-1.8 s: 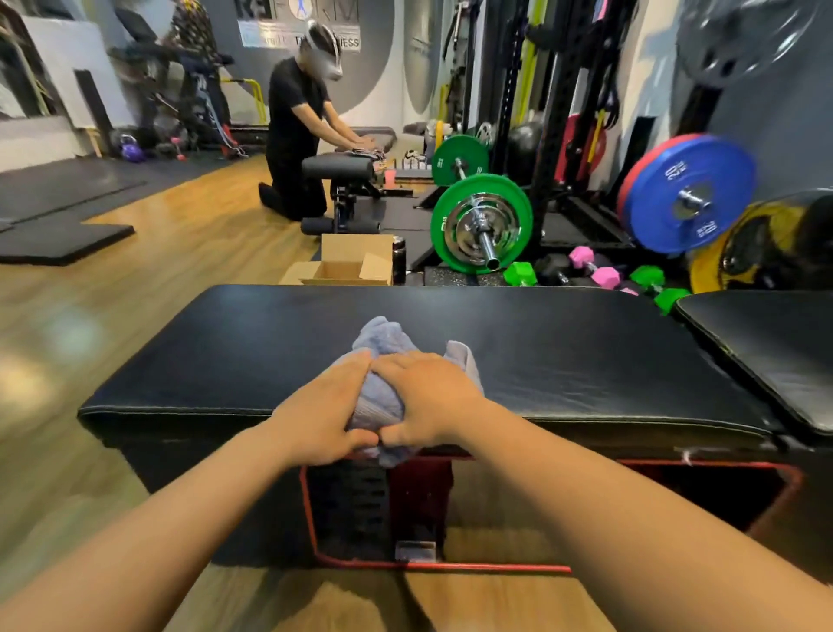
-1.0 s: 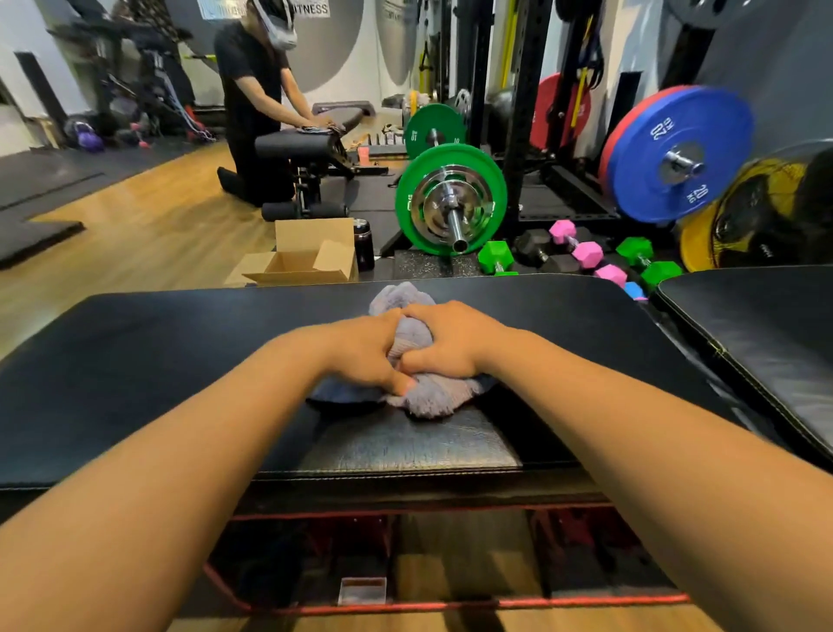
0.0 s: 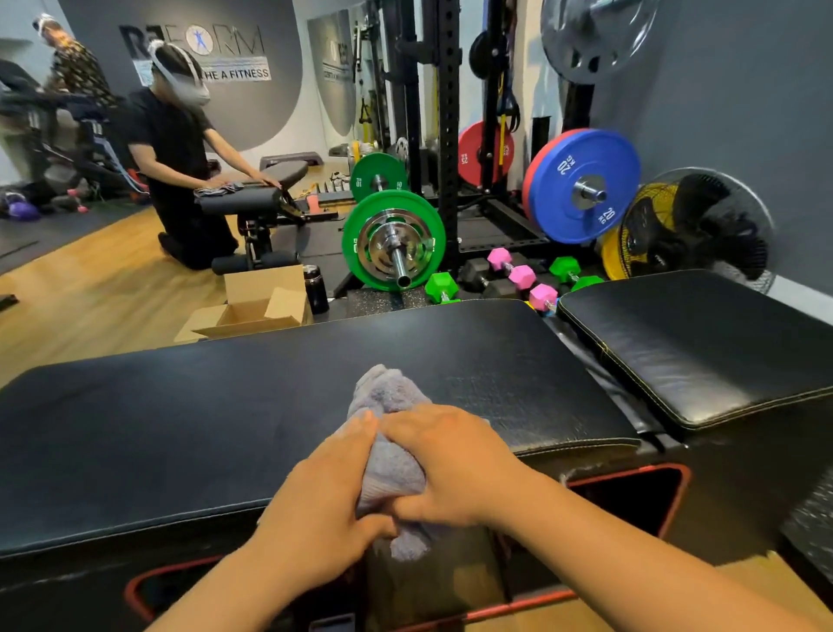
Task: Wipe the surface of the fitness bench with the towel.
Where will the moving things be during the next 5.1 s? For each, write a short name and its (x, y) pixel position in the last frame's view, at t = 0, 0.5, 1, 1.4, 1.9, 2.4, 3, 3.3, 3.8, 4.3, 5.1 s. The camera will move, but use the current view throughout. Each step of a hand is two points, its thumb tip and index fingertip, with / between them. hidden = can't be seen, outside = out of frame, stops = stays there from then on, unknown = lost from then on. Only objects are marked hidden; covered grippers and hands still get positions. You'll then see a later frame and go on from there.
lavender-gray towel: (391, 453) (580, 416) (300, 455) (56, 493) outside (135, 411) outside (83, 430) outside (154, 418) (165, 413)
left hand: (409, 521)/(390, 403) (591, 460)/(582, 372) (262, 533)/(269, 444) outside outside (116, 424)/(102, 388) outside (73, 441)/(73, 395) outside (87, 444)/(85, 413) (100, 446)/(120, 417)
right hand: (384, 503)/(372, 442) (591, 472)/(565, 380) (269, 522)/(266, 448) outside/(8, 522) outside (81, 436)/(131, 375) outside (43, 439)/(79, 405) outside (112, 387)/(127, 371) (133, 371)/(136, 369)

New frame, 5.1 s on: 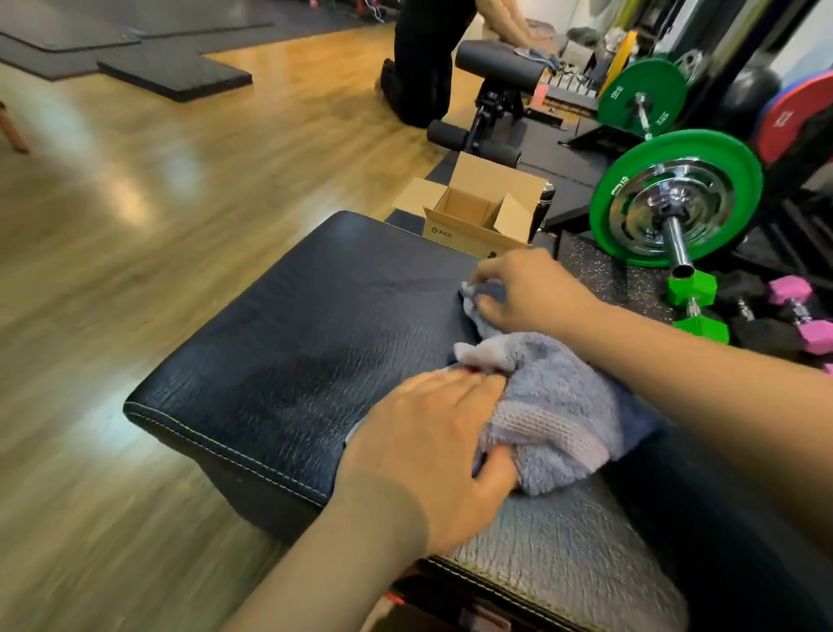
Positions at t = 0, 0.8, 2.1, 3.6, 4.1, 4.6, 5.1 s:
lavender-gray towel: (540, 397) (494, 390) (506, 446) (457, 584) (374, 465) (292, 503) (300, 518)
left hand: (511, 442)/(511, 389) (473, 496)/(469, 448) (522, 573)/(516, 562) (361, 623)/(377, 568) (342, 563)/(333, 508) (175, 534)/(159, 484) (238, 495)/(266, 443)
right hand: (478, 291)/(471, 284) (395, 267)/(409, 273) (340, 327)/(361, 329) (264, 503)/(296, 490) (215, 344)/(245, 339) (169, 394)/(194, 392) (300, 410)/(327, 429)

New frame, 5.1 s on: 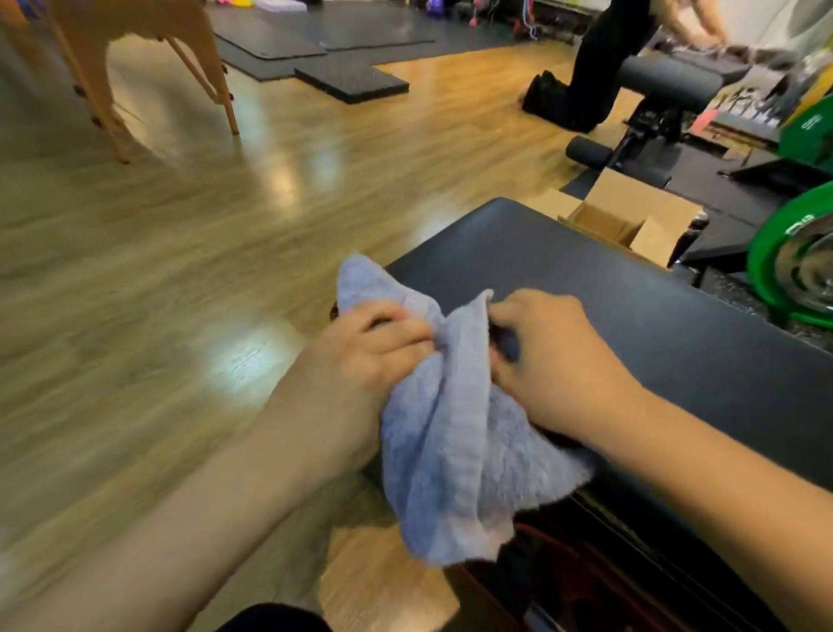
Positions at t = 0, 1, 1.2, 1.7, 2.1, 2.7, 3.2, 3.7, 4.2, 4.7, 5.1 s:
lavender-gray towel: (456, 424) (526, 448) (508, 460) (477, 413) (493, 415) (463, 309) (491, 351) (535, 363) outside hidden outside
left hand: (411, 391)/(434, 359) (446, 395)/(430, 298) (431, 412)/(430, 326) (472, 332)/(404, 287) (488, 348)/(444, 296) (499, 260)/(475, 221) (501, 302)/(481, 275) (572, 483)/(599, 379) outside unknown
right hand: (472, 337)/(493, 357) (570, 366)/(551, 362) (556, 367)/(533, 368) (506, 306)/(503, 302) (518, 358)/(491, 365) (495, 251)/(489, 251) (521, 290)/(505, 296) (579, 340)/(558, 344) outside unknown

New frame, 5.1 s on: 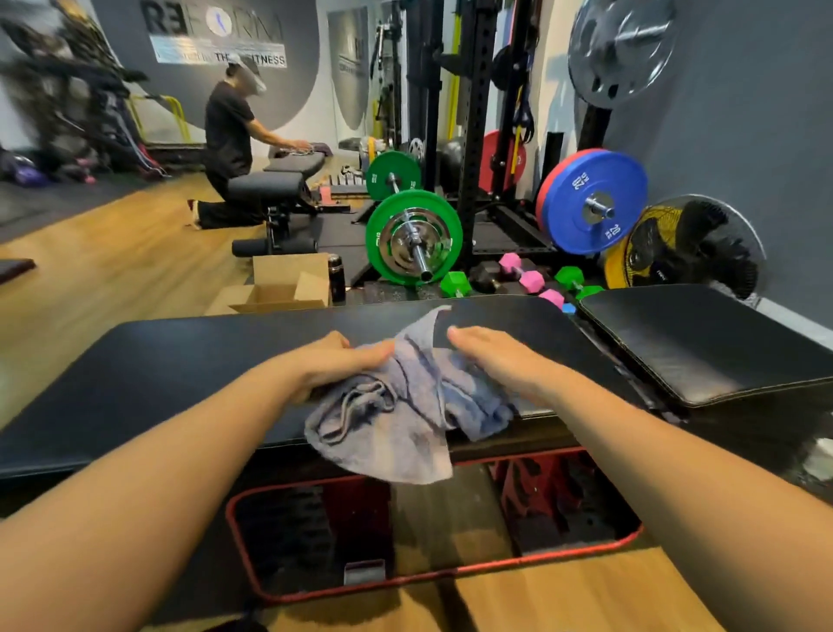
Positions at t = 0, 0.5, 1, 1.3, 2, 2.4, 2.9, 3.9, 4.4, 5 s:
lavender-gray towel: (406, 397) (395, 386) (396, 313) (393, 399) (267, 407) (98, 427) (114, 362) (315, 317) (494, 301) (526, 343)
left hand: (397, 348)/(365, 365) (383, 400)/(349, 356) (288, 312)/(313, 294) (310, 360)/(310, 326) (235, 465)/(226, 404) (23, 461)/(33, 423) (61, 371)/(75, 355) (305, 305)/(304, 310) (483, 292)/(478, 290) (529, 358)/(533, 330)
right hand: (442, 329)/(443, 340) (450, 341)/(458, 349) (494, 252)/(467, 282) (482, 343)/(493, 357) (255, 445)/(269, 403) (41, 477)/(48, 415) (69, 366)/(76, 349) (313, 306)/(327, 308) (491, 290)/(500, 294) (545, 347)/(556, 329)

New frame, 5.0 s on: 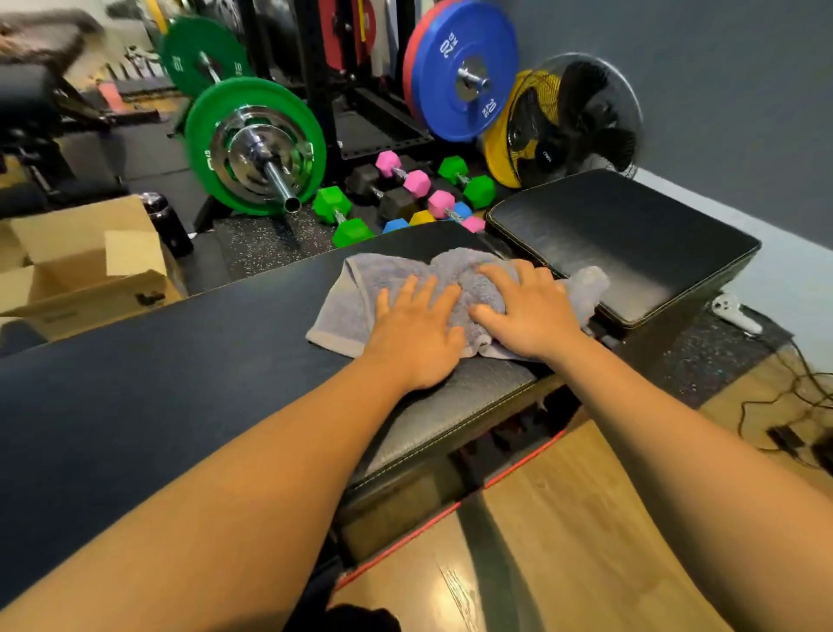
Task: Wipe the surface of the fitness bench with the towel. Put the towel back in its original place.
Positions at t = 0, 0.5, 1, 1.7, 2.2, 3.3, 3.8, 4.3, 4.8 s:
lavender-gray towel: (449, 300) (419, 345) (181, 505) outside outside (528, 341) (549, 360) (609, 295) (689, 121)
left hand: (459, 323)/(454, 280) (429, 378)/(418, 325) (169, 627)/(160, 484) outside outside (554, 388)/(555, 302) (534, 398)/(553, 364) (588, 301)/(588, 274) (636, 87)/(683, 96)
right hand: (475, 304)/(479, 269) (443, 351)/(444, 309) (215, 508)/(225, 440) outside outside (576, 392)/(557, 334) (612, 386)/(585, 350) (639, 320)/(633, 269) (719, 44)/(682, 82)

